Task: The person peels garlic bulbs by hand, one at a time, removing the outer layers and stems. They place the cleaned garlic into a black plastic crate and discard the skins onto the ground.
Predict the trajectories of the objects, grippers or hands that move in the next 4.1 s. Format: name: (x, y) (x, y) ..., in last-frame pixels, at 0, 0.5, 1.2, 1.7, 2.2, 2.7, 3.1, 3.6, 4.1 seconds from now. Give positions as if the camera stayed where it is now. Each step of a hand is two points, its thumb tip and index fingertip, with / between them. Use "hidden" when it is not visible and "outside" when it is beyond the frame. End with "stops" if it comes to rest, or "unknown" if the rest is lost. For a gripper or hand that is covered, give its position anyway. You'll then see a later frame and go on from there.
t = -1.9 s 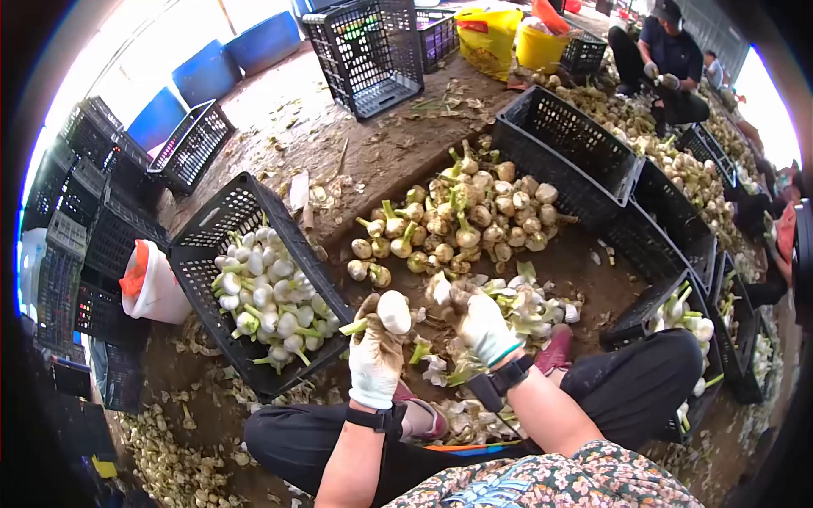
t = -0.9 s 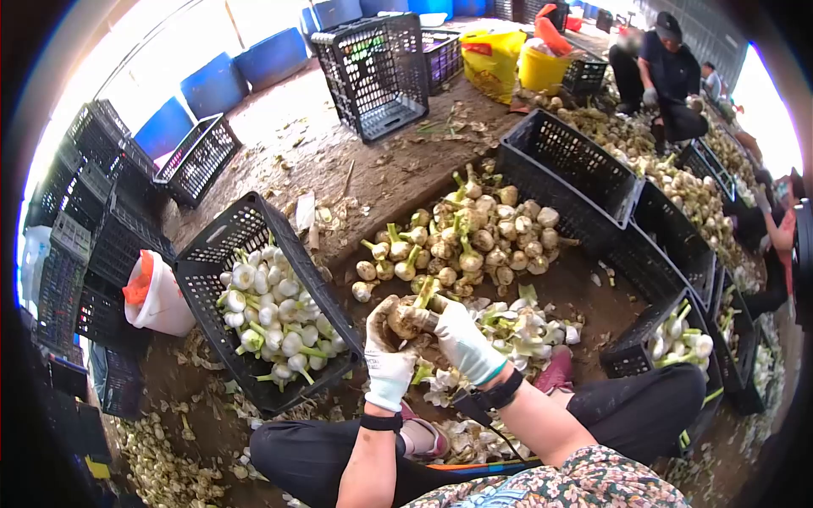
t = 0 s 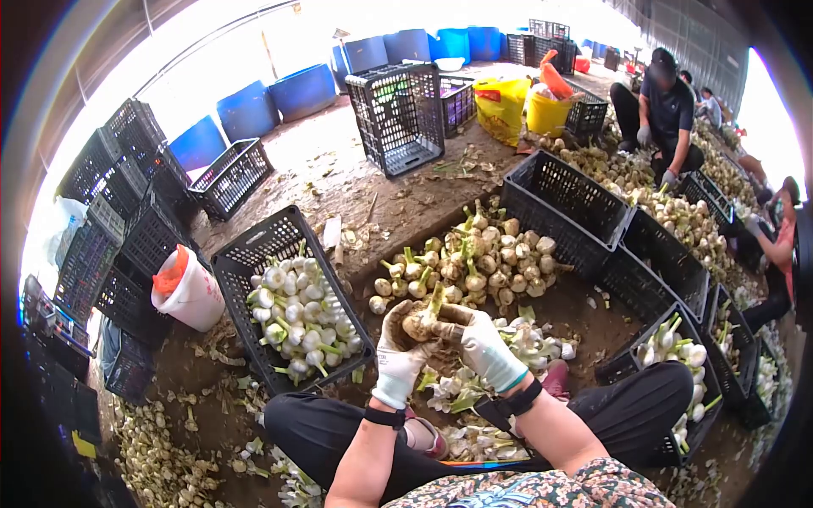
garlic bulb with green stem: (419, 324) (430, 327) (441, 326) (439, 333) (443, 342) (445, 331) (438, 332) (435, 326) (429, 333)
left hand: (441, 344)/(411, 304) (451, 345)/(421, 306) (428, 330)/(435, 309) (454, 337)/(433, 318) (462, 359)/(443, 314) (453, 344)/(430, 310) (435, 335)/(432, 324) (415, 333)/(417, 310) (410, 326)/(421, 320)
right hand: (437, 321)/(426, 316) (437, 320)/(431, 313) (466, 329)/(452, 310) (465, 331)/(456, 317) (469, 336)/(465, 321) (461, 332)/(466, 321) (457, 330)/(462, 319) (455, 331)/(453, 315) (440, 346)/(445, 339)

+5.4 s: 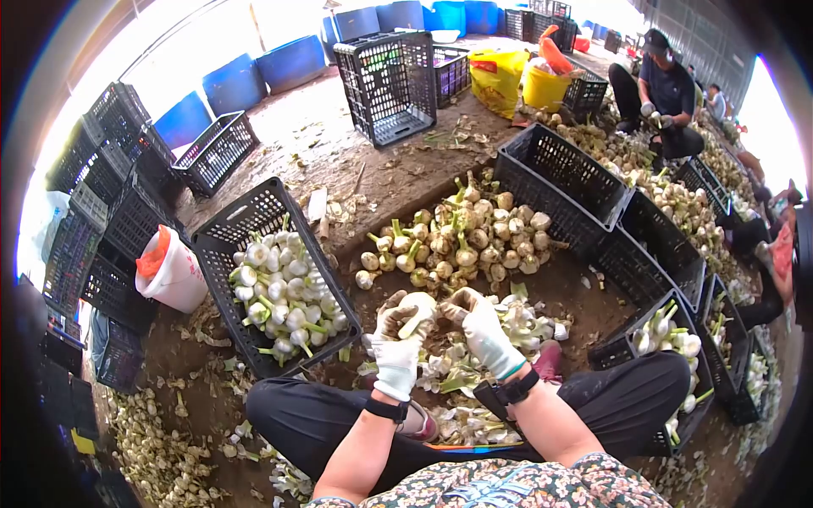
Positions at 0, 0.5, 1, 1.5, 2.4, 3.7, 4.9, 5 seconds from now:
garlic bulb with green stem: (418, 311) (445, 306) (447, 313) (451, 324) (452, 321) (341, 294) (312, 299) (298, 302)
garlic bulb with thin stem: (365, 279) (365, 279) (365, 279) (365, 279) (365, 279) (365, 279) (313, 272) (311, 276)
left hand: (426, 320)/(409, 303) (436, 325)/(426, 301) (430, 324)/(427, 319) (393, 297)/(396, 290) (425, 311)/(424, 304) (324, 296)/(333, 288) (318, 309)/(312, 301) (304, 315)/(297, 306)
right hand: (438, 312)/(441, 306) (455, 315)/(451, 290) (449, 327)/(441, 310) (472, 346)/(453, 327) (470, 341)/(460, 329) (380, 280)/(383, 278) (307, 275)/(315, 254) (302, 281)/(309, 261)

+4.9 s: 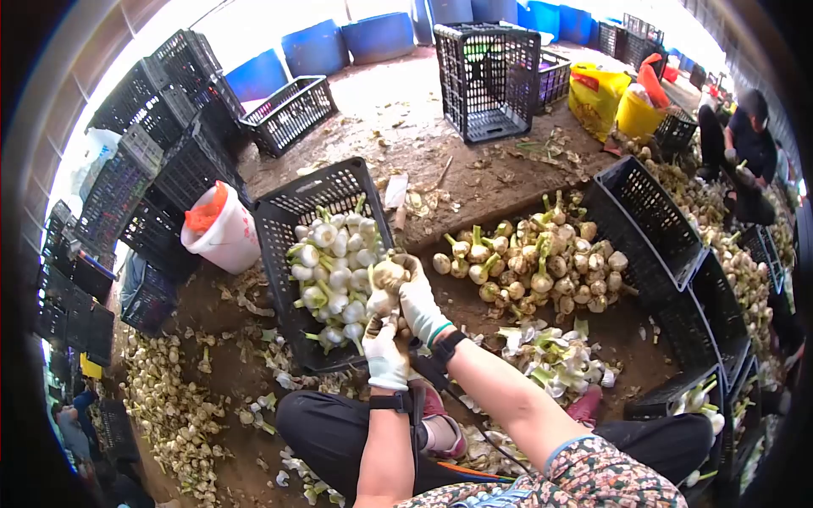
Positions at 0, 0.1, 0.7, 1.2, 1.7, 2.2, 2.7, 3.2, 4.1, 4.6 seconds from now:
garlic bulb with thin stem: (390, 276) (386, 279) (408, 294) (516, 326) (543, 350) (484, 368) (532, 368) (553, 372) (606, 377) (596, 373)
left hand: (387, 316)/(382, 307) (371, 320)/(365, 309) (424, 352)/(430, 353) (496, 357)/(500, 342) (512, 354)/(512, 345) (482, 357)/(483, 350) (538, 390)/(522, 340) (545, 387)/(554, 352) (607, 384)/(602, 349) (607, 383)/(595, 345)
right hand: (383, 278)/(395, 256) (376, 283)/(387, 261) (408, 290)/(401, 272) (528, 317)/(536, 300) (564, 336)/(557, 327) (536, 356)/(532, 338) (545, 378)/(555, 341) (573, 370)/(567, 351) (617, 387)/(625, 373) (604, 384)/(609, 366)

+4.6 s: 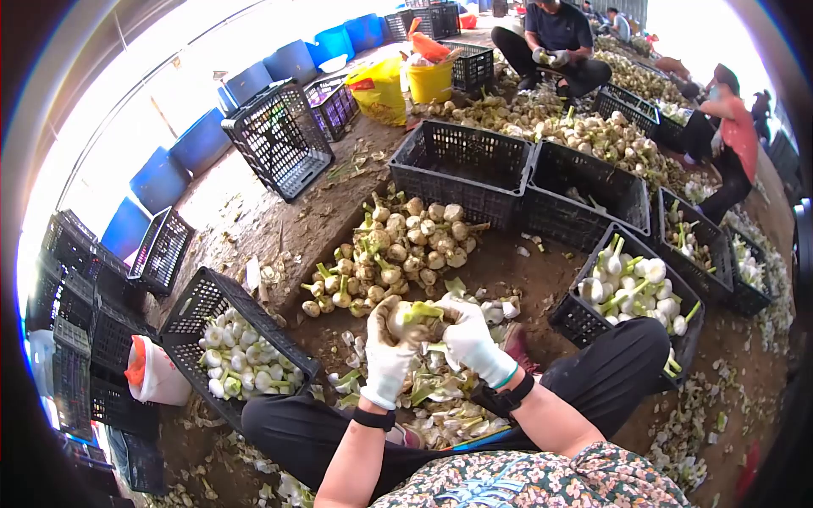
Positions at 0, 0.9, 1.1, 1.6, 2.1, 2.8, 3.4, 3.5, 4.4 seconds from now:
garlic bulb with thin stem: (404, 320) (395, 344) (386, 335) (354, 333) hidden hidden hidden hidden hidden
garlic bulb with green stem: hidden hidden hidden hidden (385, 260) (355, 325) (348, 337) (353, 339) (339, 358)
left hand: (411, 323)/(391, 299) (410, 356)/(387, 313) (392, 336)/(375, 317) (321, 332)/(336, 308) (282, 329)/(290, 315) (378, 337)/(344, 311) (340, 341)/(334, 314) (341, 340)/(340, 319) (364, 375)/(328, 324)
right hand: (429, 323)/(421, 307) (413, 337)/(411, 324) (406, 341)/(409, 329) (440, 347)/(444, 345) (378, 266)/(386, 261) (357, 319)/(357, 310) (386, 344)/(367, 320) (388, 346)/(368, 323) (388, 342)/(389, 308)

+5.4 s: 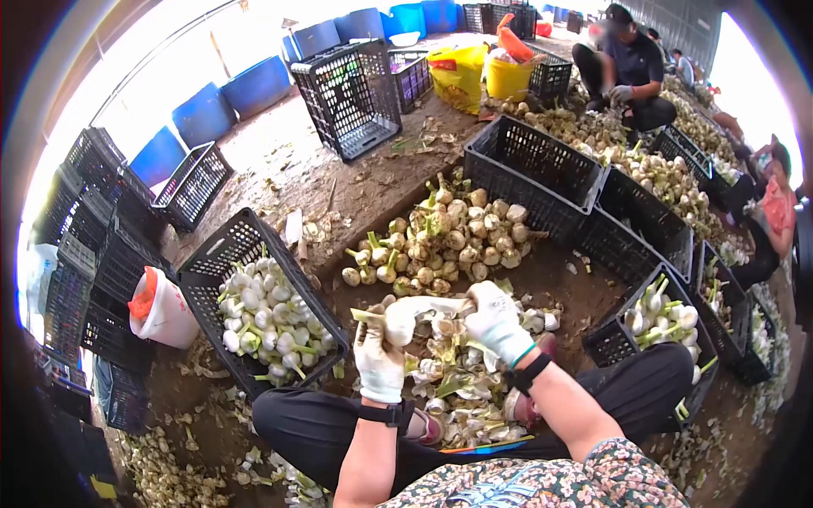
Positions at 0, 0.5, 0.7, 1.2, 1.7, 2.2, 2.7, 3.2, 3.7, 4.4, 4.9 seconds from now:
garlic bulb with green stem: (395, 325) (319, 302) (424, 272) hidden hidden hidden hidden hidden hidden hidden hidden
large garlic bulb with green stem: hidden hidden hidden hidden (456, 222) (441, 294) (442, 321) (448, 336) (465, 338) (483, 331) (468, 328)
left hand: (369, 318)/(379, 309) (296, 303)/(310, 290) (378, 267)/(392, 257) (429, 275)/(439, 277) (426, 275)/(398, 256) (456, 319)/(430, 277) (447, 327)/(435, 298) (467, 363)/(448, 305) (486, 356)/(467, 313) (471, 323)/(459, 303) (426, 315)/(453, 298)
right hand: (468, 311)/(470, 305) (434, 281)/(438, 281) (437, 258)/(426, 254) (595, 247)/(601, 239) (446, 222)/(442, 220) (450, 287)/(443, 281) (469, 330)/(467, 305) (507, 307)/(500, 300) (518, 337)/(510, 315) (499, 351)/(497, 338) (523, 339)/(522, 329)

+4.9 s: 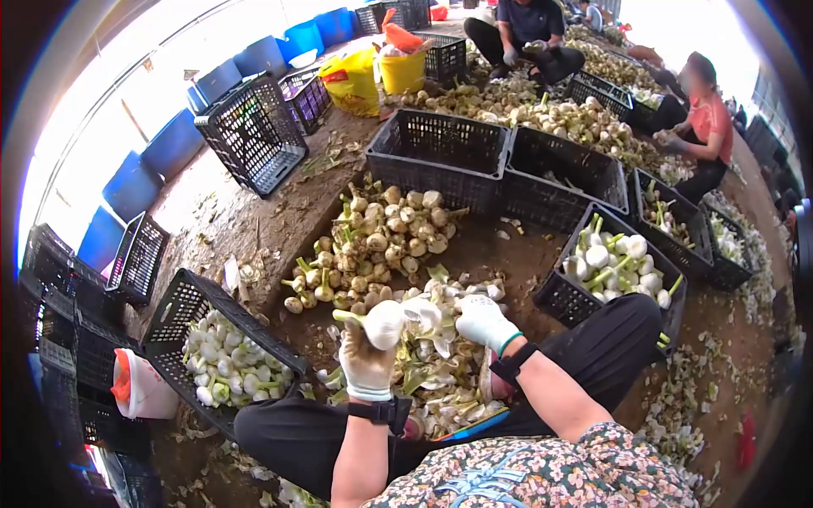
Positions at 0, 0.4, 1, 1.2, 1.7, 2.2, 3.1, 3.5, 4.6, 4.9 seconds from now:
large garlic bulb with green stem: (382, 324) (377, 321) (487, 265) (603, 263) hidden hidden hidden hidden hidden hidden
small garlic bulb with green stem: hidden hidden hidden hidden (401, 267) (430, 297) (408, 316) (409, 321) (291, 313) hidden
left hand: (340, 322)/(361, 299) (345, 315)/(366, 301) (373, 302)/(378, 286) (356, 310)/(362, 300) (381, 300)/(369, 290) (433, 314)/(414, 286) (416, 324)/(403, 296) (426, 331)/(408, 294) (272, 331)/(285, 309) (287, 324)/(296, 311)
right hand: (458, 318)/(455, 309) (402, 327)/(399, 316) (509, 242)/(485, 243) (496, 237)/(482, 234) (409, 257)/(409, 254) (431, 302)/(425, 294) (443, 299)/(439, 290) (430, 316)/(426, 301) (441, 291)/(443, 284) (390, 254)/(386, 247)

